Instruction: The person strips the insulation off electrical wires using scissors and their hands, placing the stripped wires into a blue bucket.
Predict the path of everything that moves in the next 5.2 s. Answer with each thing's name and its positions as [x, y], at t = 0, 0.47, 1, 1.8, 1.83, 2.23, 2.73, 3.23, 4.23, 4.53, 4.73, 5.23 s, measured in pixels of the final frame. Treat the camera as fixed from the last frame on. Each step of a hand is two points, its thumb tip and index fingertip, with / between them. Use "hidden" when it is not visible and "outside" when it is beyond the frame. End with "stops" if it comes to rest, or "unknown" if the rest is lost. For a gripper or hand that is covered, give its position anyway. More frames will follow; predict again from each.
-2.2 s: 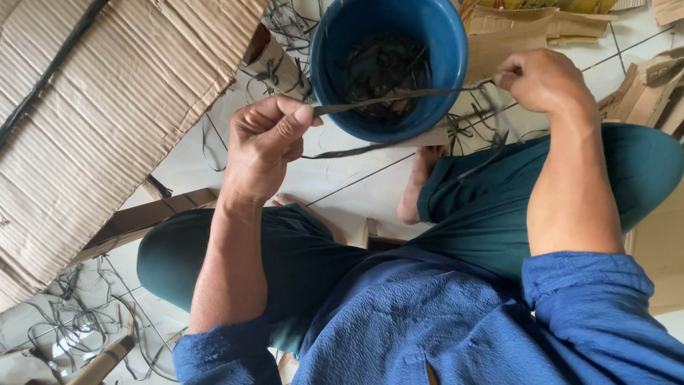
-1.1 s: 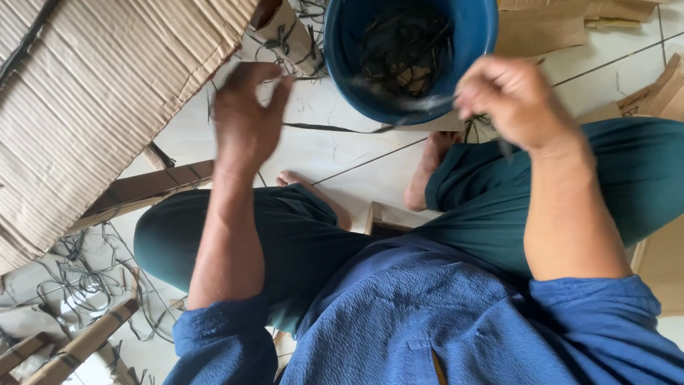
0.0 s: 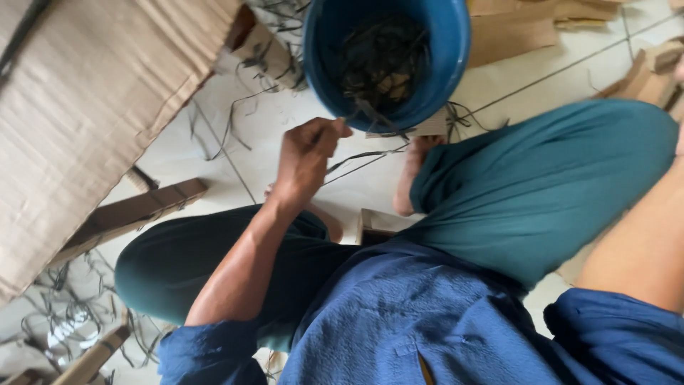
red-handled scissors: hidden hidden hidden [653, 138] [653, 138] [420, 204] [371, 186] [373, 177] [374, 169] [373, 162] [382, 165] [382, 165]
black wire strip: [358, 156] [345, 127] [330, 158] [348, 141] [348, 140] [353, 140] [351, 132] [338, 180] [328, 126] [321, 111] [320, 102] [317, 100]
left hand: [337, 122]/[348, 133] [283, 100]/[296, 99] [330, 135]/[336, 137] [327, 123]/[337, 124] [327, 122]/[337, 124] [319, 121]/[328, 134] [325, 140]/[330, 158] [332, 135]/[338, 153] [264, 97]/[299, 118] [271, 112]/[290, 112] [280, 102]/[301, 106] [319, 113]/[336, 120]

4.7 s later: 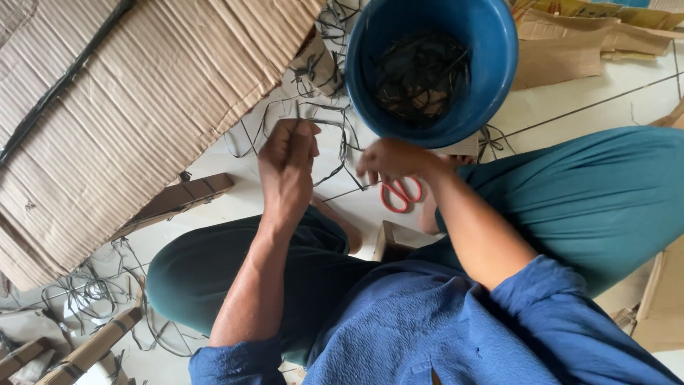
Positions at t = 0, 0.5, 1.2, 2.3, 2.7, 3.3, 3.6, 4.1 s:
black wire strip: [340, 130] [337, 127] [353, 138] [362, 112] [365, 127] [346, 189] [348, 181] [359, 141]
black wire strip: hidden [361, 22] [381, 82] [367, 102] [366, 116] [428, 64] [435, 82] [343, 100]
left hand: [301, 127]/[320, 132] [337, 141]/[353, 147] [356, 99]/[376, 111] [356, 111]/[374, 130] [368, 117]/[382, 137] [348, 126]/[357, 147] [379, 156]/[384, 162] [345, 125]/[359, 128]
right hand: [365, 163]/[364, 174] [361, 27]/[376, 51] [386, 100]/[383, 99] [371, 121]/[362, 106] [370, 105]/[362, 114] outside outside/[511, 0] [377, 137]/[364, 126]

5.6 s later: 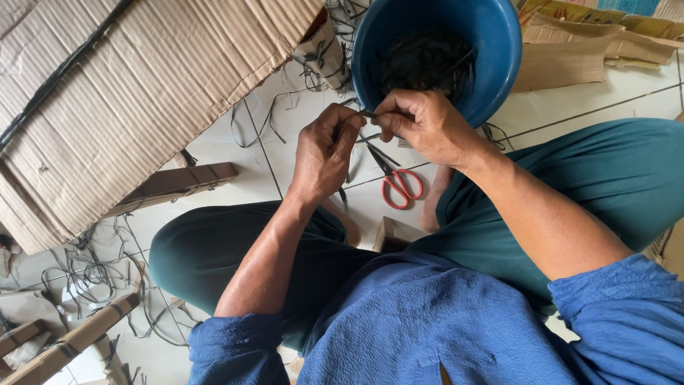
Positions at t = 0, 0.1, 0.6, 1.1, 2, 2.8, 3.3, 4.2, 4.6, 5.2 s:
black wire strip: [367, 114] [365, 114] [362, 106] [362, 106] [315, 142] [367, 132] [363, 123] [367, 115] stops
left hand: [354, 120]/[362, 124] [353, 118]/[361, 122] [372, 112]/[382, 125] [364, 110]/[375, 125] [221, 114]/[254, 115] [381, 140]/[372, 137] [367, 126]/[365, 139] [357, 119]/[363, 126] [368, 117]/[375, 119] [376, 117]/[379, 123]
right hand: [373, 119]/[373, 126] [372, 122]/[371, 125] [369, 108]/[365, 113] [368, 100]/[363, 102] [365, 139]/[364, 154] [372, 128]/[375, 136] [377, 116]/[386, 127] [389, 110]/[386, 115] [384, 105]/[379, 111] [381, 104]/[374, 102]

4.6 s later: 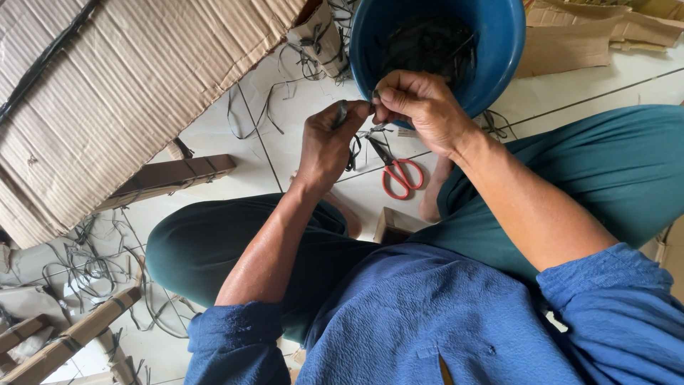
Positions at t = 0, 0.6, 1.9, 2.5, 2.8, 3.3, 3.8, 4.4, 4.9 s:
red-handled scissors: [393, 167] [393, 167] [391, 159] [412, 170] [399, 140] stops
black wire strip: [363, 109] [365, 109] [333, 92] [335, 89] [348, 96] [345, 100] [351, 102] stops
left hand: [365, 108]/[372, 110] [373, 108]/[376, 114] [338, 95]/[347, 104] [334, 97]/[343, 105] [343, 101]/[352, 112] [346, 103]/[357, 115] [348, 106]/[359, 117] stops
right hand: [381, 95]/[376, 102] [379, 95]/[371, 93] [400, 168]/[396, 149] [411, 177]/[392, 174] [401, 136]/[378, 154] [412, 134]/[387, 151] [404, 128]/[381, 161] [401, 132]/[380, 160] [396, 132]/[388, 148]

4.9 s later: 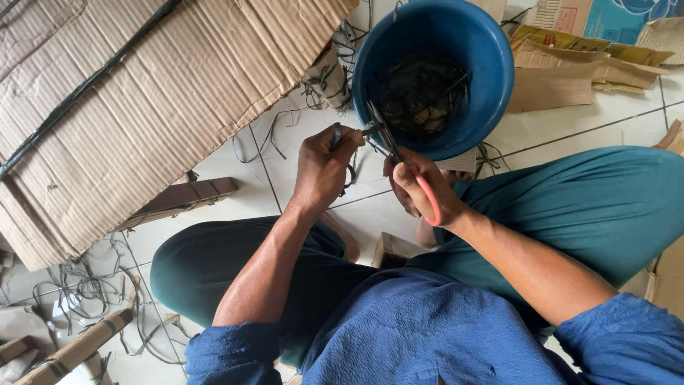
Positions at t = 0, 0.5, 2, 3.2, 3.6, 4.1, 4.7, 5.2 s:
red-handled scissors: [401, 164] [404, 172] [449, 126] [408, 179] [407, 173] [550, 90] [527, 148] [509, 167]
black wire strip: [355, 134] [357, 150] [342, 134] [360, 145] [370, 146] [330, 156] [367, 127] [372, 120]
left hand: [356, 136]/[364, 146] [364, 133]/[372, 148] [355, 136]/[346, 124] [377, 152]/[368, 162] [369, 139]/[379, 151] [319, 125]/[346, 136] [357, 123]/[358, 128] [365, 125]/[361, 107]
right hand: [395, 160]/[388, 174] [417, 152]/[381, 185] [437, 120]/[415, 135] [399, 167]/[391, 198] [413, 152]/[381, 185] [527, 74]/[516, 83] [512, 169]/[524, 166] [468, 98]/[458, 96]

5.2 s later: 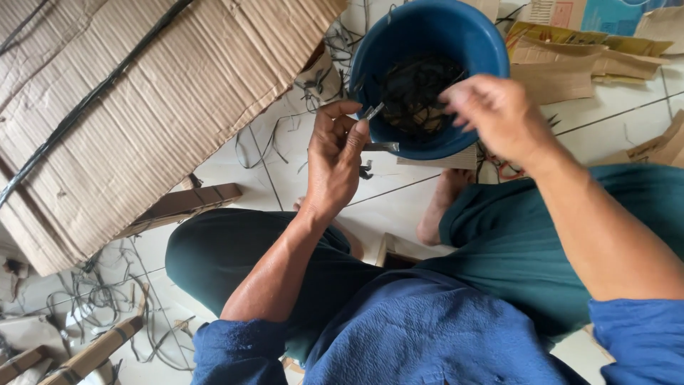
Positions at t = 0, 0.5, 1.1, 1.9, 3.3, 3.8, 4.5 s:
black wire strip: [370, 118] [372, 126] [367, 93] [367, 102] [362, 109] [360, 110] [368, 118]
left hand: [363, 123]/[358, 106] [352, 112]/[357, 95] [361, 99]/[362, 98] [363, 103]/[371, 113] [366, 111]/[355, 105] [360, 108]/[341, 92] [362, 112]/[343, 93]
right hand: [464, 94]/[454, 92] [385, 109]/[396, 130] [396, 82]/[379, 78] [376, 113]/[375, 117] [376, 106]/[372, 100] [378, 102]/[373, 107] [380, 110]/[372, 117]

